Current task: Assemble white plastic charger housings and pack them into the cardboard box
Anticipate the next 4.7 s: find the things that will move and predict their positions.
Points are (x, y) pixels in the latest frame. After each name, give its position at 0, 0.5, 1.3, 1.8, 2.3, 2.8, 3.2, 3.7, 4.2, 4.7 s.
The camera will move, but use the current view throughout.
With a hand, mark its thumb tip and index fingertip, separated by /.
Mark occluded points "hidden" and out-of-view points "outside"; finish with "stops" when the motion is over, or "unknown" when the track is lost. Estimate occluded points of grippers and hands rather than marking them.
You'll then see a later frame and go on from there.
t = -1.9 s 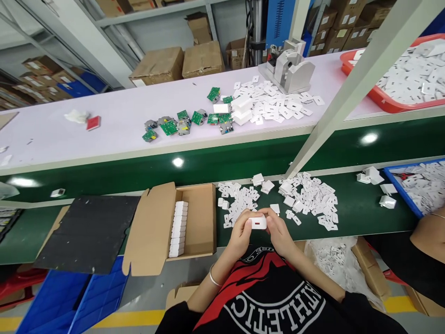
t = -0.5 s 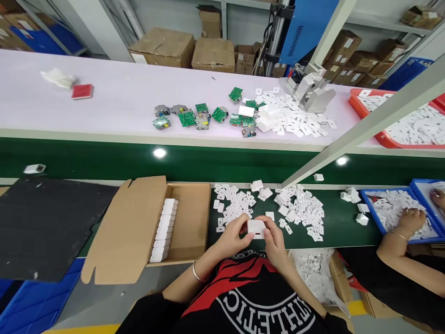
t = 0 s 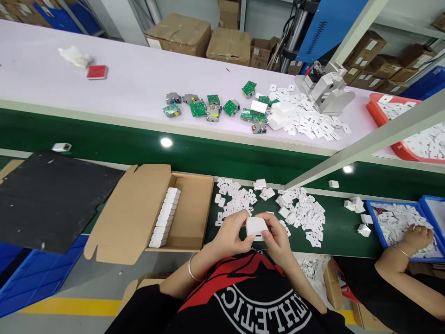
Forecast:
white charger housing: (256, 227) (261, 227) (265, 223) (261, 226) (254, 218) (196, 186) (177, 185) (200, 189) hidden hidden
left hand: (256, 234)/(246, 229) (260, 230)/(254, 226) (265, 226)/(256, 226) (260, 230)/(257, 226) (243, 211)/(252, 209) (199, 186)/(197, 182) (179, 184)/(178, 184) (206, 193)/(205, 187) (274, 219)/(266, 211) (273, 219)/(274, 205)
right hand: (263, 228)/(255, 220) (273, 224)/(259, 217) (275, 223)/(263, 215) (261, 233)/(264, 216) (261, 222)/(256, 205) (253, 211)/(251, 210) (261, 227)/(261, 229) (284, 234)/(292, 232) (283, 237)/(284, 234) (296, 228)/(287, 229)

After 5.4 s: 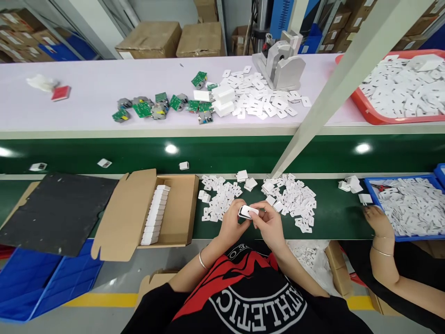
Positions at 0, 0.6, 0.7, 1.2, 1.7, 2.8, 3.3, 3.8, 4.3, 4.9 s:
white charger housing: (245, 212) (241, 217) (240, 218) (238, 220) (230, 222) (213, 214) (214, 214) (206, 215) (196, 209) (187, 211)
left hand: (248, 214)/(247, 206) (240, 214)/(245, 210) (240, 215)/(245, 211) (233, 223)/(243, 212) (228, 225)/(239, 217) (211, 213)/(225, 209) (214, 211)/(226, 207) (208, 210)/(220, 209) (200, 210)/(213, 201) (188, 221)/(207, 209)
right hand: (250, 211)/(251, 209) (245, 215)/(249, 216) (245, 215)/(249, 217) (241, 222)/(245, 208) (234, 225)/(234, 209) (217, 214)/(219, 201) (221, 209)/(222, 202) (211, 213)/(214, 208) (205, 209)/(208, 201) (201, 219)/(204, 201)

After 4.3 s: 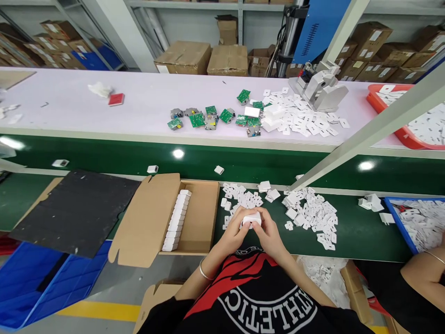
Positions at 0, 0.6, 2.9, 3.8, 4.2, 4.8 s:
white charger housing: (252, 220) (252, 222) (181, 186) (182, 184) (183, 186) (185, 189)
white charger housing: (219, 170) (219, 170) (224, 154) hidden hidden hidden
white charger housing: (152, 169) (152, 169) (152, 169) (210, 157) (229, 177) (268, 221)
left hand: (249, 221)/(257, 213) (246, 232)/(259, 220) (184, 190)/(177, 189) (186, 186)/(179, 180) (187, 188)/(183, 184) (194, 199)/(188, 192)
right hand: (252, 220)/(251, 212) (254, 230)/(252, 212) (232, 161)/(233, 159) (235, 174)/(234, 168) (243, 190)/(245, 185) (267, 227)/(271, 221)

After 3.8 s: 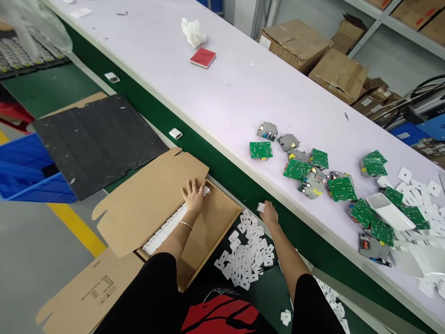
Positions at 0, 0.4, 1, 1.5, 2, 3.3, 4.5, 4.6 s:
white charger housing: hidden hidden hidden outside (267, 323) outside outside outside
white charger housing: (261, 207) (267, 249) (266, 309) (267, 289) stops
left hand: (207, 192)/(205, 180) (206, 194)/(205, 187) (207, 221)/(205, 208) outside (261, 329)/(261, 326) outside outside outside
right hand: (262, 212)/(264, 203) (262, 246)/(268, 240) (260, 307)/(268, 301) (249, 322)/(258, 313) (258, 324)/(264, 305) (273, 330)/(276, 315) outside outside

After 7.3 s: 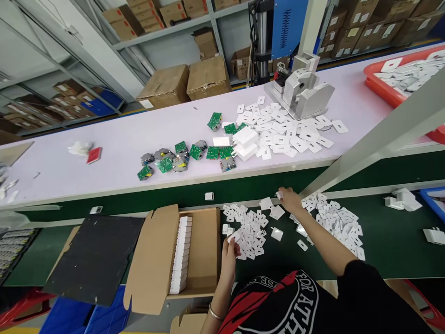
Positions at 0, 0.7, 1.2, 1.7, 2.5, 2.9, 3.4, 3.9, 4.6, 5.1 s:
white charger housing: (232, 238) (230, 245) (212, 236) (233, 235) (262, 255) (263, 257) (262, 257) (261, 257) (260, 256) (257, 255)
white charger housing: (209, 196) (209, 196) (222, 189) (257, 235) hidden hidden hidden hidden hidden hidden
left hand: (232, 236)/(236, 238) (232, 242)/(235, 242) (210, 233)/(215, 234) (235, 234)/(235, 232) (260, 253)/(266, 252) (259, 256)/(266, 254) (256, 253)/(262, 253) (256, 255)/(261, 255) (253, 251)/(259, 255) (247, 247)/(261, 248)
right hand: (282, 198)/(280, 190) (257, 204)/(254, 197) (231, 198)/(231, 190) (262, 240)/(260, 228) (260, 251)/(261, 257) (260, 252)/(261, 252) (263, 252)/(263, 256) (261, 257)/(262, 256) (264, 254)/(262, 257) (259, 252)/(261, 253)

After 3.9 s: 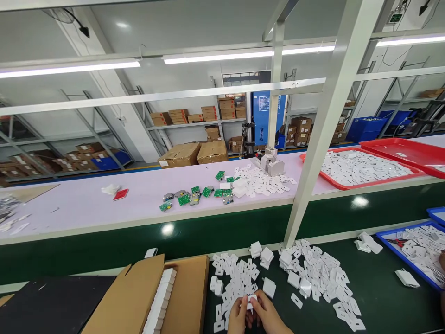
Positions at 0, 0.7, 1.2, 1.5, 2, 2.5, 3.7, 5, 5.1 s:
white charger housing: (251, 302) (250, 302) (247, 305) (248, 305) (244, 283) (212, 280) (174, 265) (167, 267) (167, 267)
left hand: (246, 294)/(251, 305) (243, 292)/(249, 306) (237, 292)/(251, 301) (242, 293)/(251, 300) (244, 289)/(240, 276) (216, 287)/(209, 275) (178, 266)/(161, 262) (171, 263)/(160, 265) (171, 264)/(160, 265)
right hand: (251, 296)/(252, 304) (253, 293)/(253, 306) (249, 294)/(251, 303) (249, 296)/(253, 304) (248, 294)/(246, 278) (241, 301)/(234, 289) (237, 297)/(235, 296) stops

